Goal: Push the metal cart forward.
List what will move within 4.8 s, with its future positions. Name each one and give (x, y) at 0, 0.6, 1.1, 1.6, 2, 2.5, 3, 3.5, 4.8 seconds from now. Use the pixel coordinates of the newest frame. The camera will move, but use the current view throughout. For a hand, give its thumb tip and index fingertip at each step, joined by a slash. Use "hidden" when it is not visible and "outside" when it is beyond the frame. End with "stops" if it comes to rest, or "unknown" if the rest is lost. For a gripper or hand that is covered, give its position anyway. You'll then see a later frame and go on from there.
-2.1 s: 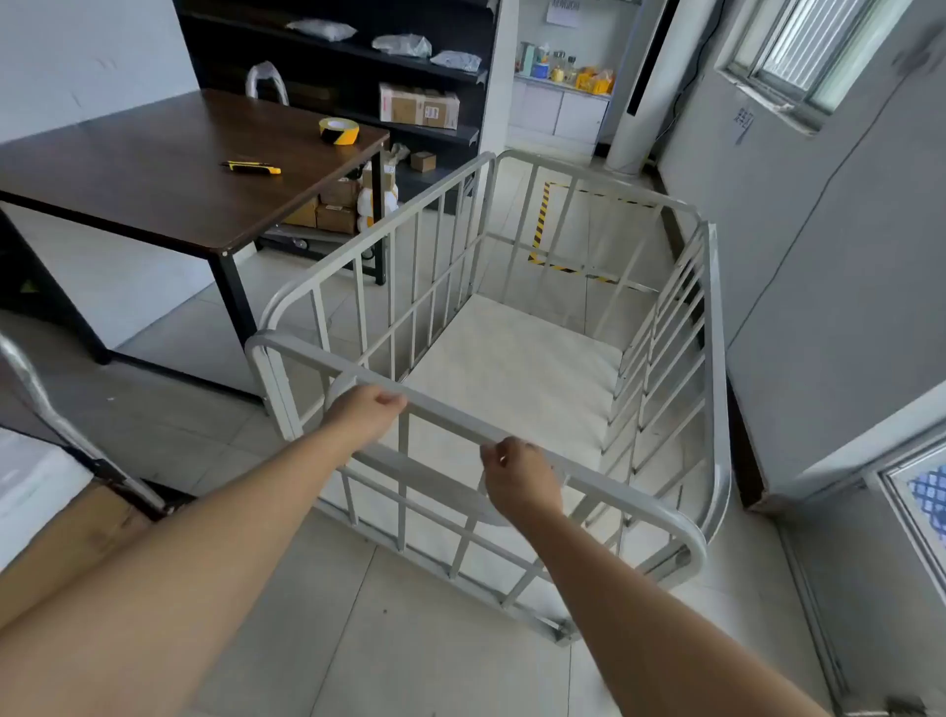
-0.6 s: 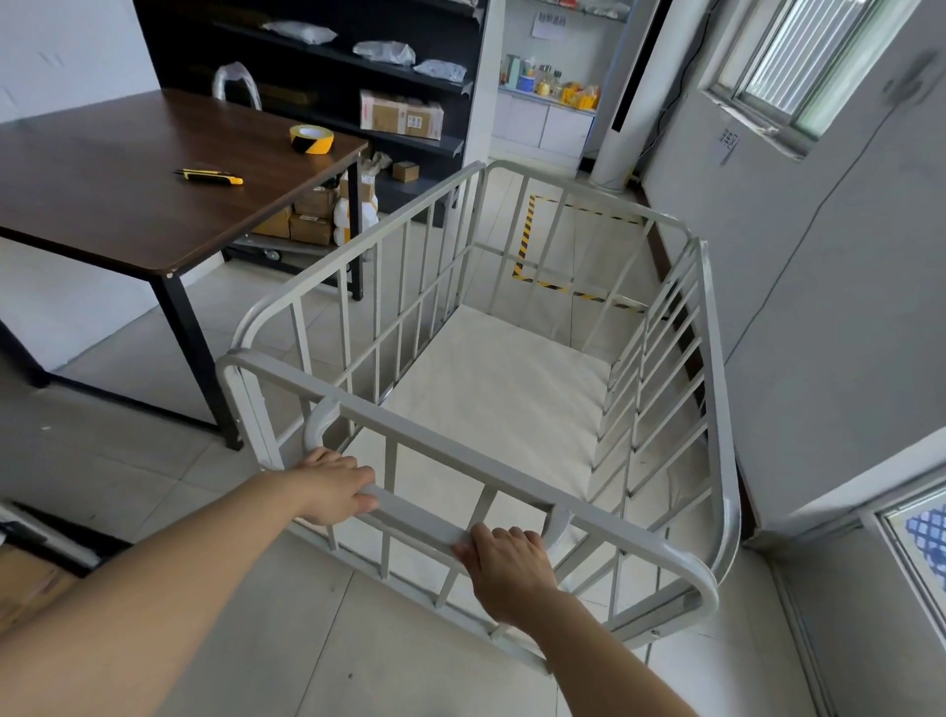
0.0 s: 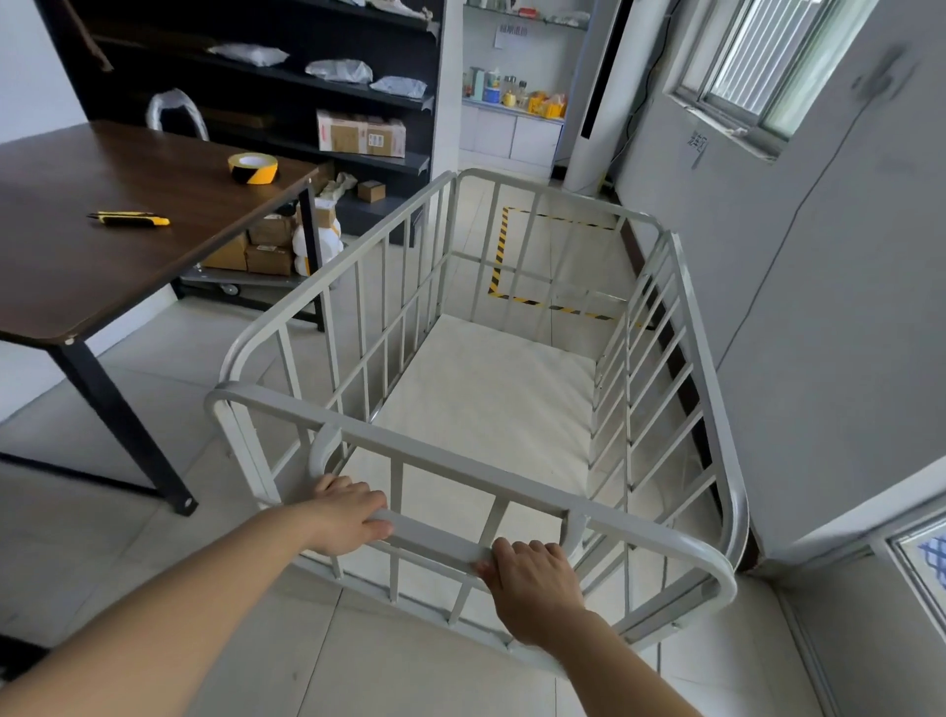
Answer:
white metal cage cart: (491, 414) (516, 356) (506, 313) (501, 274) (509, 251) (518, 229) (513, 203) (518, 191) (536, 160)
left hand: (391, 517)/(379, 514) (437, 439)/(428, 442) (444, 384)/(431, 390) (457, 332)/(446, 339) (462, 301)/(454, 307) (473, 268)/(464, 274) (483, 241)/(474, 249) (492, 221)/(484, 228) (513, 183)/(505, 190)
right hand: (490, 559)/(496, 551) (525, 456)/(523, 463) (517, 390)/(521, 408) (514, 333)/(521, 354) (514, 299)/(523, 320) (516, 276)/(525, 290) (521, 234)/(529, 256) (526, 220)/(534, 239) (540, 187)/(547, 200)

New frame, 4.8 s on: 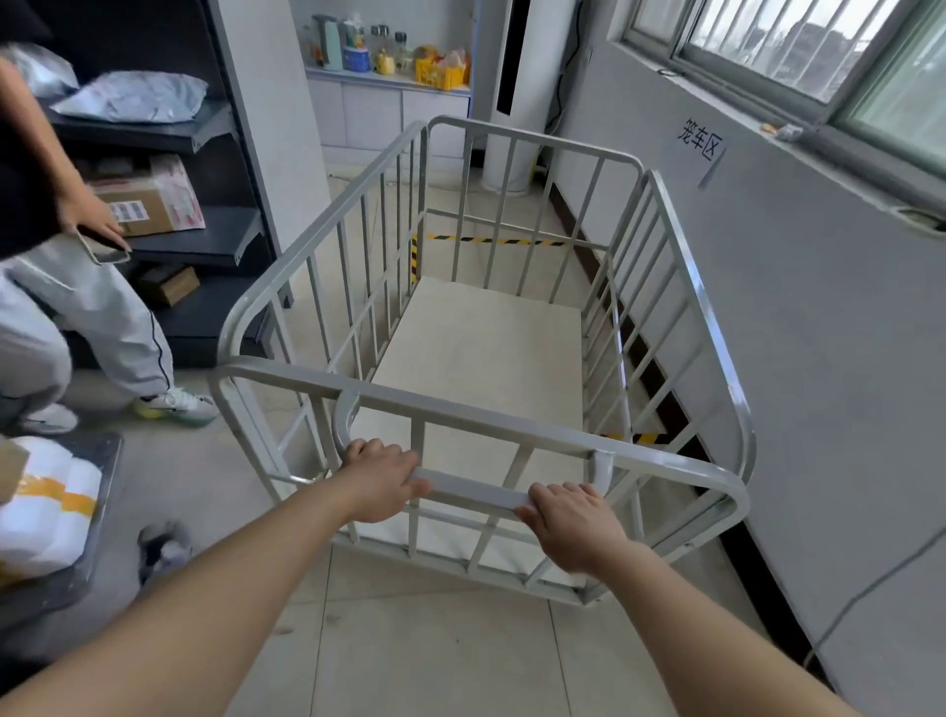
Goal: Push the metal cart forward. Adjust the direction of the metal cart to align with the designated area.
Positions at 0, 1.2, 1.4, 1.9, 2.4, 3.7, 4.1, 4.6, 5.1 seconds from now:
white metal cage cart: (482, 377) (529, 259) (535, 248) (543, 219) (547, 197) (568, 189) (564, 195) (570, 189) (598, 195)
left hand: (427, 473)/(409, 472) (486, 323)/(471, 330) (497, 308)/(482, 315) (516, 271)/(501, 280) (516, 245)/(503, 254) (589, 230)/(569, 235) (588, 235)/(559, 240) (602, 232)/(585, 246) (616, 232)/(588, 252)
right hand: (515, 502)/(535, 510) (550, 334)/(561, 348) (559, 318)/(569, 332) (571, 280)/(578, 293) (567, 251)/(574, 265) (613, 235)/(605, 231) (635, 228)/(628, 232) stops

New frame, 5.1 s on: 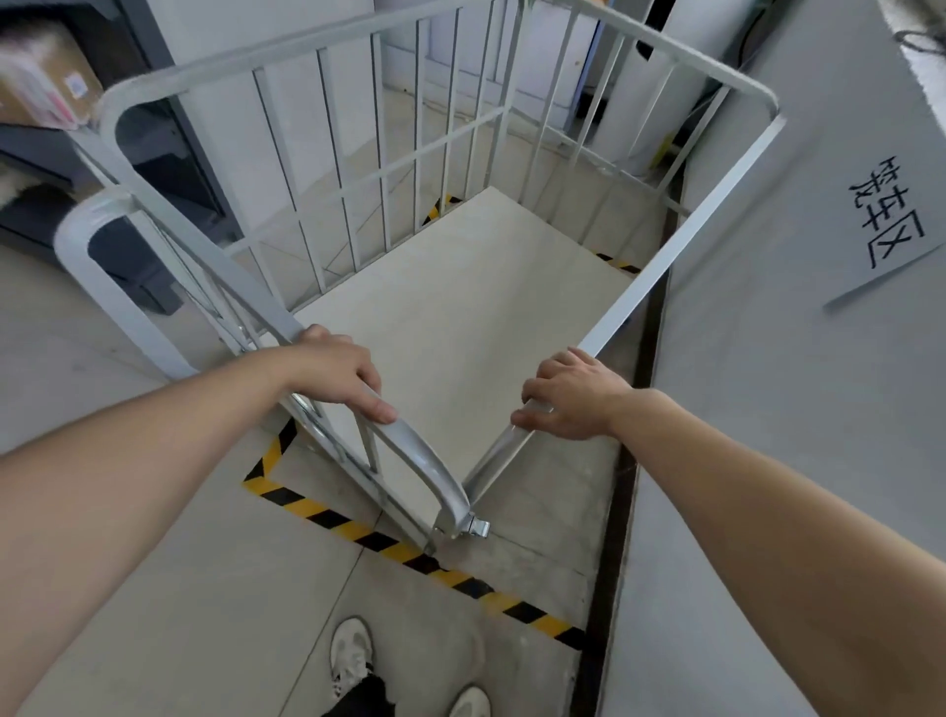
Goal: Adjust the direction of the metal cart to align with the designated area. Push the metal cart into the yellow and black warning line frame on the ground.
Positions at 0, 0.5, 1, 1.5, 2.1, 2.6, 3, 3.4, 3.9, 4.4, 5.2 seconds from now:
white metal cage cart: (451, 303) (443, 304) (443, 293) (452, 286) (452, 297) (442, 298) (441, 294) (443, 276) (420, 266) (292, 216) (252, 137)
left hand: (402, 417)/(374, 414) (400, 414)/(368, 409) (403, 412)/(368, 408) (409, 410)/(377, 409) (411, 409)/(372, 404) (410, 406)/(371, 400) (410, 405)/(364, 402) (408, 410)/(367, 411) (333, 345)/(337, 317) (138, 235)/(184, 202) (89, 117)/(124, 124)
right hand: (509, 413)/(520, 398) (506, 412)/(517, 400) (507, 412)/(518, 400) (512, 407)/(522, 397) (512, 407)/(521, 395) (512, 407)/(521, 395) (512, 405)/(522, 396) (510, 407)/(521, 396) (391, 364)/(402, 363) (191, 237)/(218, 250) (112, 148)/(136, 176)

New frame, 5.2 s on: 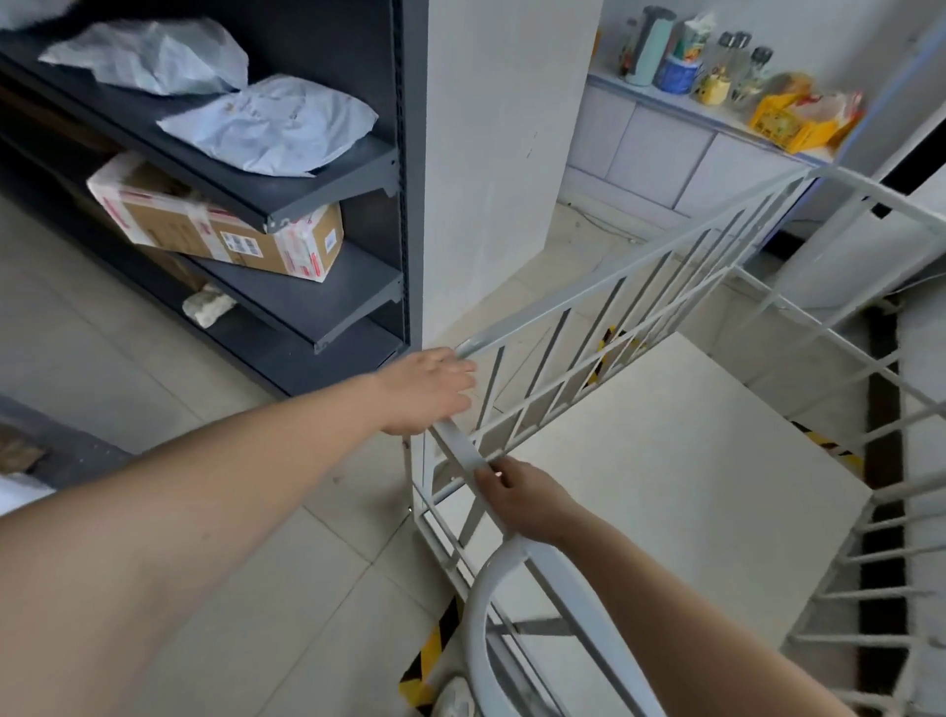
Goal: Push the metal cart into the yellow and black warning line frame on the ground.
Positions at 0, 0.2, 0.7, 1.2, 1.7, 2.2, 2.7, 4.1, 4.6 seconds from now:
white metal cage cart: (658, 480) (633, 443) (596, 395) (615, 416) (588, 426) (574, 430) (582, 424) (590, 419) (602, 444)
left hand: (440, 401)/(464, 398) (439, 366)/(466, 374) (459, 384)/(473, 382) (471, 461)/(481, 448) (468, 463)/(478, 447) (472, 465)/(476, 444) (488, 456)/(490, 435) (485, 471)/(483, 445) (484, 475)/(484, 453)
right hand: (479, 466)/(489, 489) (449, 429)/(455, 459) (430, 401)/(441, 459) (439, 479)/(457, 541) (441, 481)/(452, 534) (440, 481)/(456, 539) (452, 470)/(468, 535) (455, 491)/(476, 550) (458, 490)/(480, 556)

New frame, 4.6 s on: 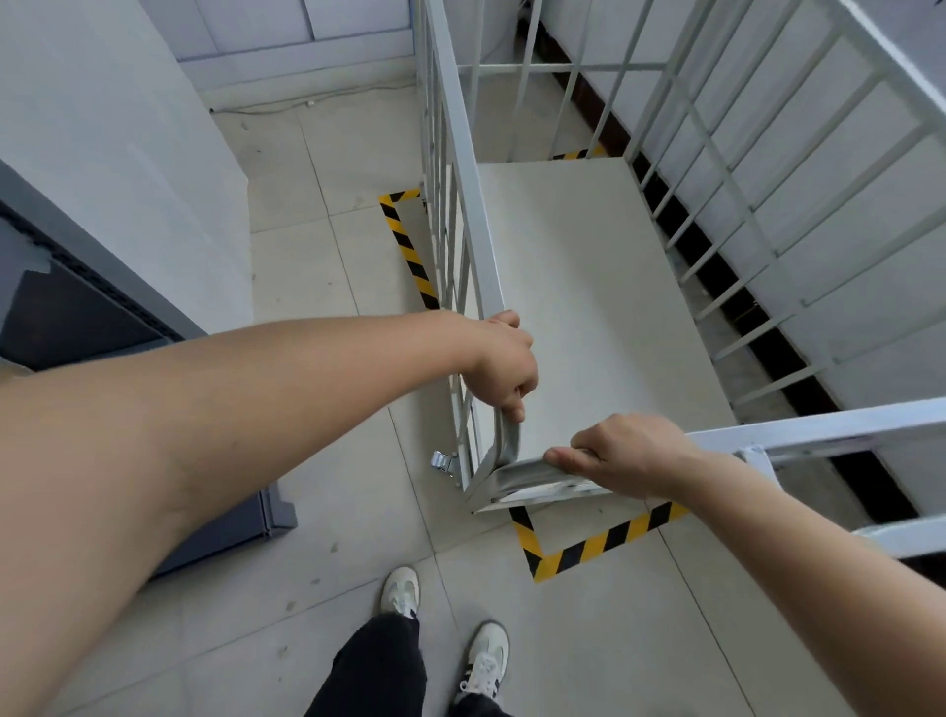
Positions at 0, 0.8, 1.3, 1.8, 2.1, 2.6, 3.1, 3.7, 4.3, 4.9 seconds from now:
white metal cage cart: (594, 296) (592, 300) (593, 293) (589, 283) (591, 281) (597, 266) (592, 278) (600, 274) (604, 265) (604, 263)
right hand: (543, 450)/(601, 468) (542, 444)/(610, 464) (543, 442)/(611, 459) (542, 442)/(611, 457) (540, 440)/(609, 457) (542, 440)/(604, 455) (540, 436)/(605, 451) (542, 438)/(600, 455) (543, 431)/(603, 452) (547, 428)/(605, 448)

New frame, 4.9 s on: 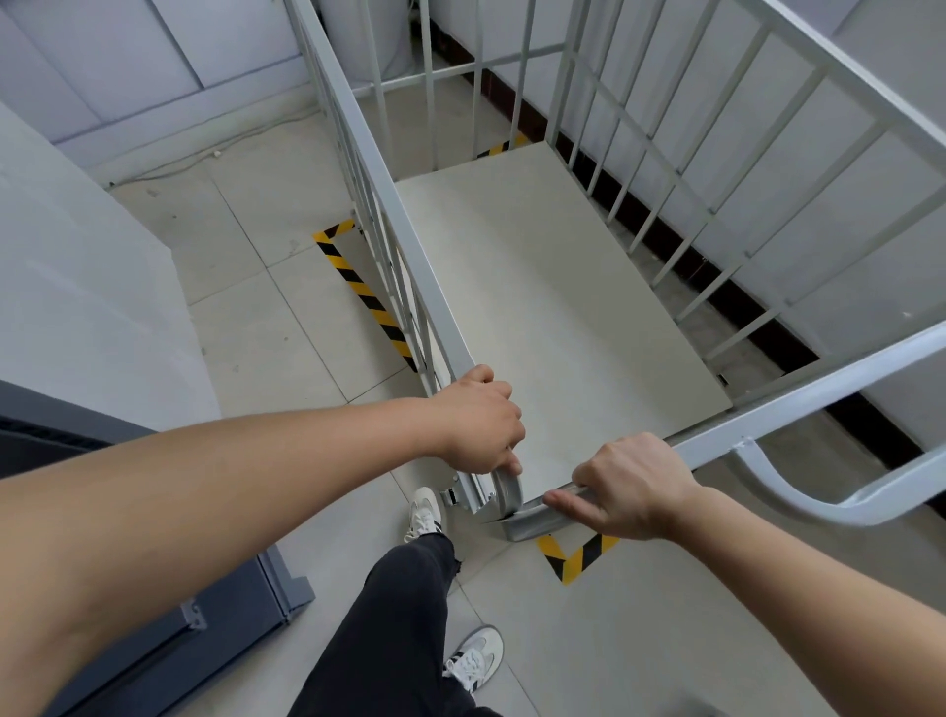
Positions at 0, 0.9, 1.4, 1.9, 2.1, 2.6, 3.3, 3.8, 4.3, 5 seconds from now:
white metal cage cart: (562, 303) (563, 308) (565, 288) (592, 261) (623, 274) (715, 275) (720, 269) (718, 269) (713, 266) (709, 274)
left hand: (528, 458)/(497, 447) (521, 443)/(494, 435) (516, 445)/(488, 431) (525, 437)/(485, 423) (592, 401)/(555, 410) (744, 393)/(706, 429) (753, 392)/(713, 431) (753, 388)/(711, 426) (750, 389)/(709, 427) (741, 385)/(698, 420)
right hand: (548, 494)/(608, 488) (536, 480)/(605, 476) (537, 478)/(600, 474) (598, 408)/(639, 416) (676, 388)/(708, 398) (799, 375)/(813, 374) (811, 382)/(812, 374) (807, 379)/(807, 372) (798, 376)/(807, 371) (799, 373)/(780, 342)

